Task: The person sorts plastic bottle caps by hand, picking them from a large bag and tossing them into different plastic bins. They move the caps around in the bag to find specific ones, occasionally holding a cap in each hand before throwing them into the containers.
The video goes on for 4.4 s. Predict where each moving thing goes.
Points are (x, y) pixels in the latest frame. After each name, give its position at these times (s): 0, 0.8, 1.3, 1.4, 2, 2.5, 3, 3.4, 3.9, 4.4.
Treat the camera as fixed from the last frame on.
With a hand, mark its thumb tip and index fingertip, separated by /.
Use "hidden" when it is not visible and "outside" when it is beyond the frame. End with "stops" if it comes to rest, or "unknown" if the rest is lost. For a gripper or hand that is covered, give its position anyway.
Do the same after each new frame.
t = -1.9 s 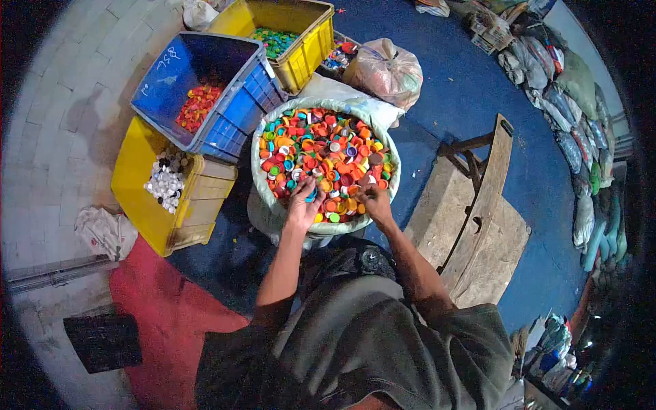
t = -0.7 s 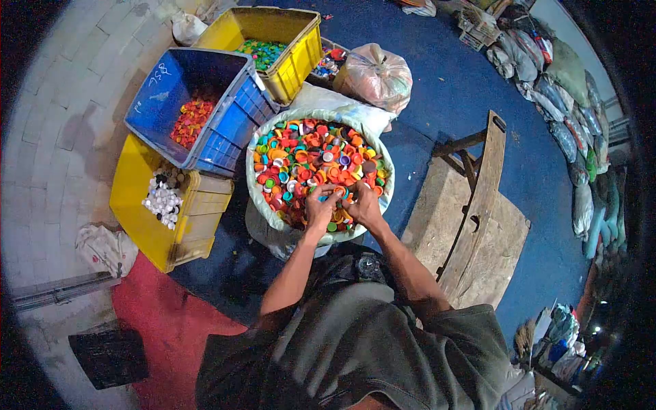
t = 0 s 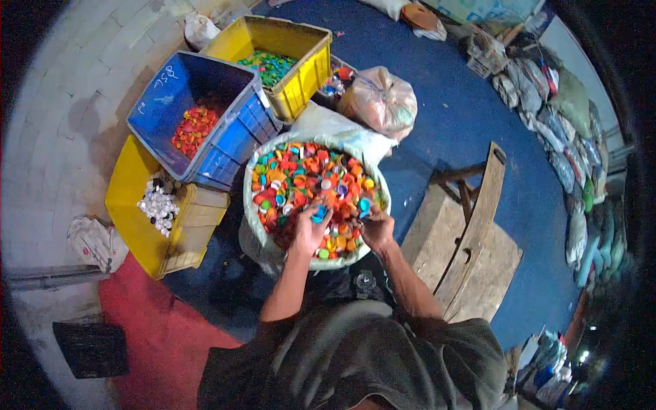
white bottle caps: hidden hidden hidden hidden hidden hidden hidden (335, 228) (309, 240) hidden
white bottle caps: hidden hidden hidden hidden hidden (385, 228) (386, 254) (385, 250) (383, 245) (381, 240)
left hand: (316, 206)/(321, 200) (251, 83)/(262, 88) (305, 208)/(298, 204) (308, 221)/(300, 217) (340, 251)/(330, 241) (348, 243)/(345, 226) (346, 237)/(347, 225) (335, 230)/(332, 223) (302, 227)/(309, 229) (332, 232)/(316, 225)
right hand: (373, 216)/(364, 198) (355, 73)/(342, 68) (385, 206)/(389, 196) (375, 219)/(381, 208) (362, 226)/(371, 207) (385, 226)/(385, 219) (390, 243)/(386, 241) (367, 235)/(371, 237) (366, 232)/(368, 237) (388, 235)/(378, 231)

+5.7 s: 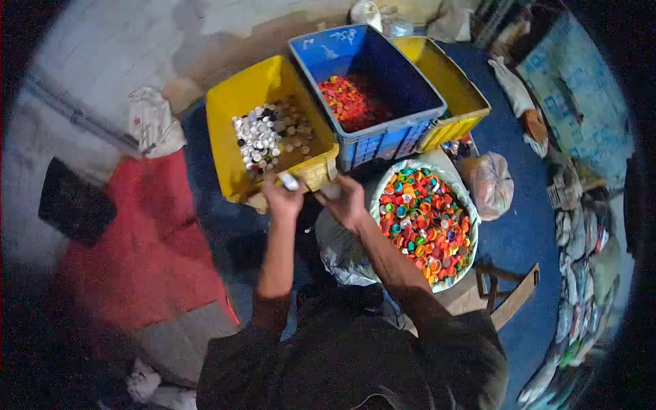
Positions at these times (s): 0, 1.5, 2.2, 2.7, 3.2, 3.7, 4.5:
yellow and orange bottle caps: hidden hidden (417, 250) (418, 255) (420, 259) (421, 264) (422, 268)
left hand: (269, 172)/(278, 167) (420, 254)/(432, 250) (417, 236)/(419, 240) (428, 252)/(423, 250) (434, 275)/(444, 263) (433, 248)/(439, 254) (427, 251)/(434, 257)
right hand: (338, 176)/(330, 177) (420, 288)/(429, 283) (422, 268)/(432, 257) (446, 260)/(443, 254) (453, 274)/(443, 265) (439, 269)/(436, 269) (445, 272)/(446, 277)

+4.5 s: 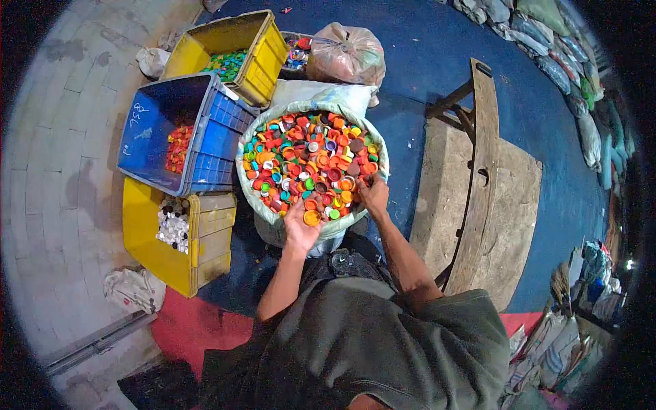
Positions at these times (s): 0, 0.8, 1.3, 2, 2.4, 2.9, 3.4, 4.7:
yellow and orange bottle caps: (312, 216) (292, 211) (225, 212) hidden hidden hidden hidden hidden
left hand: (299, 200)/(314, 195) (275, 198)/(289, 191) (209, 205)/(220, 200) (212, 191)/(213, 187) (301, 200)/(293, 193) (311, 213)/(301, 207) (318, 180)/(309, 167) (295, 177)/(296, 172)
right hand: (359, 181)/(369, 180) (348, 170)/(341, 168) (253, 184)/(245, 189) (242, 199)/(245, 190) (337, 201)/(344, 195) (337, 175)/(350, 167) (370, 190)/(366, 181) (336, 161)/(339, 151)

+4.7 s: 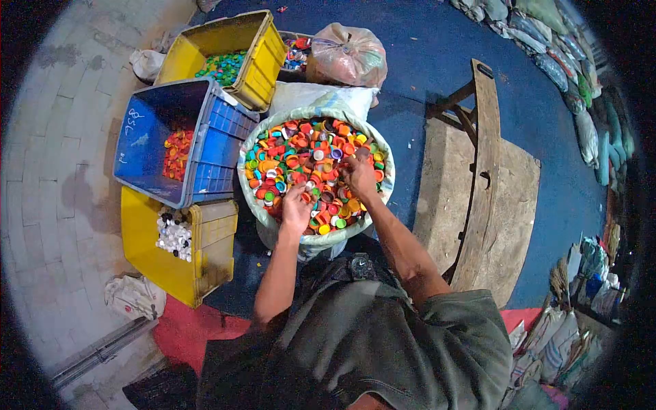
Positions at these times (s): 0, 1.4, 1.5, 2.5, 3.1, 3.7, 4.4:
left hand: (302, 188)/(303, 184) (319, 176)/(316, 170) (292, 179)/(300, 176) (160, 199)/(173, 187) (314, 187)/(301, 174) (319, 183)/(309, 167) (334, 192)/(339, 188)
right hand: (343, 171)/(346, 161) (366, 194)/(361, 192) (355, 194)/(348, 191) (209, 187)/(210, 177) (352, 225)/(353, 221) (360, 219)/(361, 213) (342, 207)/(350, 184)

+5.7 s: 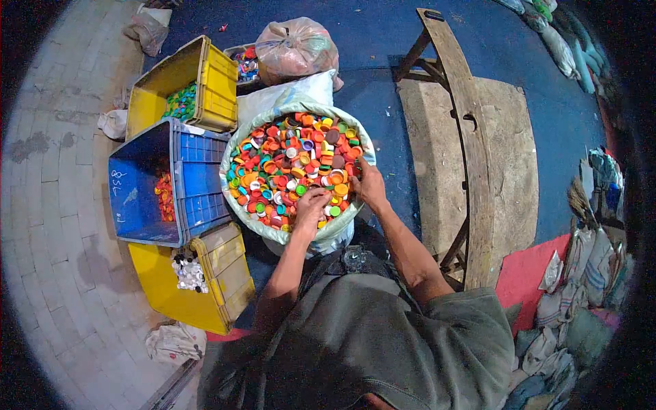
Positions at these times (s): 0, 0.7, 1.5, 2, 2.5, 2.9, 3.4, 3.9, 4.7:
orange bottle caps: hidden hidden (295, 192) (213, 250) (139, 244) hidden hidden hidden hidden
red bottle caps: hidden (383, 187) (341, 178) (226, 234) (144, 230) hidden hidden hidden hidden
left hand: (328, 197)/(326, 191) (353, 159)/(350, 148) (288, 179)/(294, 172) (203, 244)/(207, 237) (130, 251)/(132, 241) (159, 233)/(167, 223) (291, 200)/(283, 194) (299, 200)/(288, 195) (307, 174)/(285, 163)
right hand: (352, 178)/(360, 155) (386, 182)/(383, 175) (341, 171)/(332, 165) (228, 226)/(221, 225) (148, 225)/(147, 224) (200, 217)/(199, 204) (339, 199)/(344, 186) (337, 184)/(339, 168) (365, 196)/(361, 194)

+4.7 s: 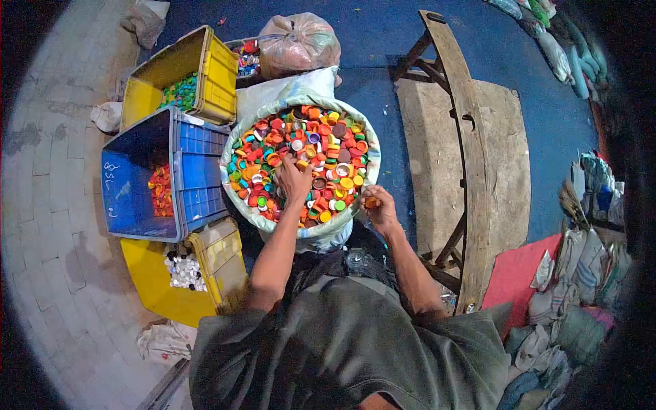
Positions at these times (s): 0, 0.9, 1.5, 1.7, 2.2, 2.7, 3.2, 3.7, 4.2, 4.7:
yellow-orange bottle caps: (370, 202) (376, 194) (380, 188) (387, 195) (388, 189) (346, 192) (253, 230) (189, 217) hidden hidden
yellow bottle caps: hidden (294, 198) hidden hidden hidden (294, 197) (230, 247) (172, 237) hidden hidden
left hand: (313, 167)/(291, 155) (291, 186)/(296, 185) (348, 182)/(342, 166) (349, 175)/(352, 160) (351, 172)/(352, 160) (280, 187)/(295, 178) (217, 245)/(223, 236) (160, 243)/(163, 231) (162, 263)/(166, 249) (237, 214)/(247, 209)
right hand: (373, 189)/(369, 188) (344, 189)/(353, 178) (385, 187)/(383, 181) (393, 194)/(389, 187) (394, 187)/(389, 182) (353, 196)/(342, 184) (257, 227)/(242, 223) (194, 213)/(188, 212) outside outside

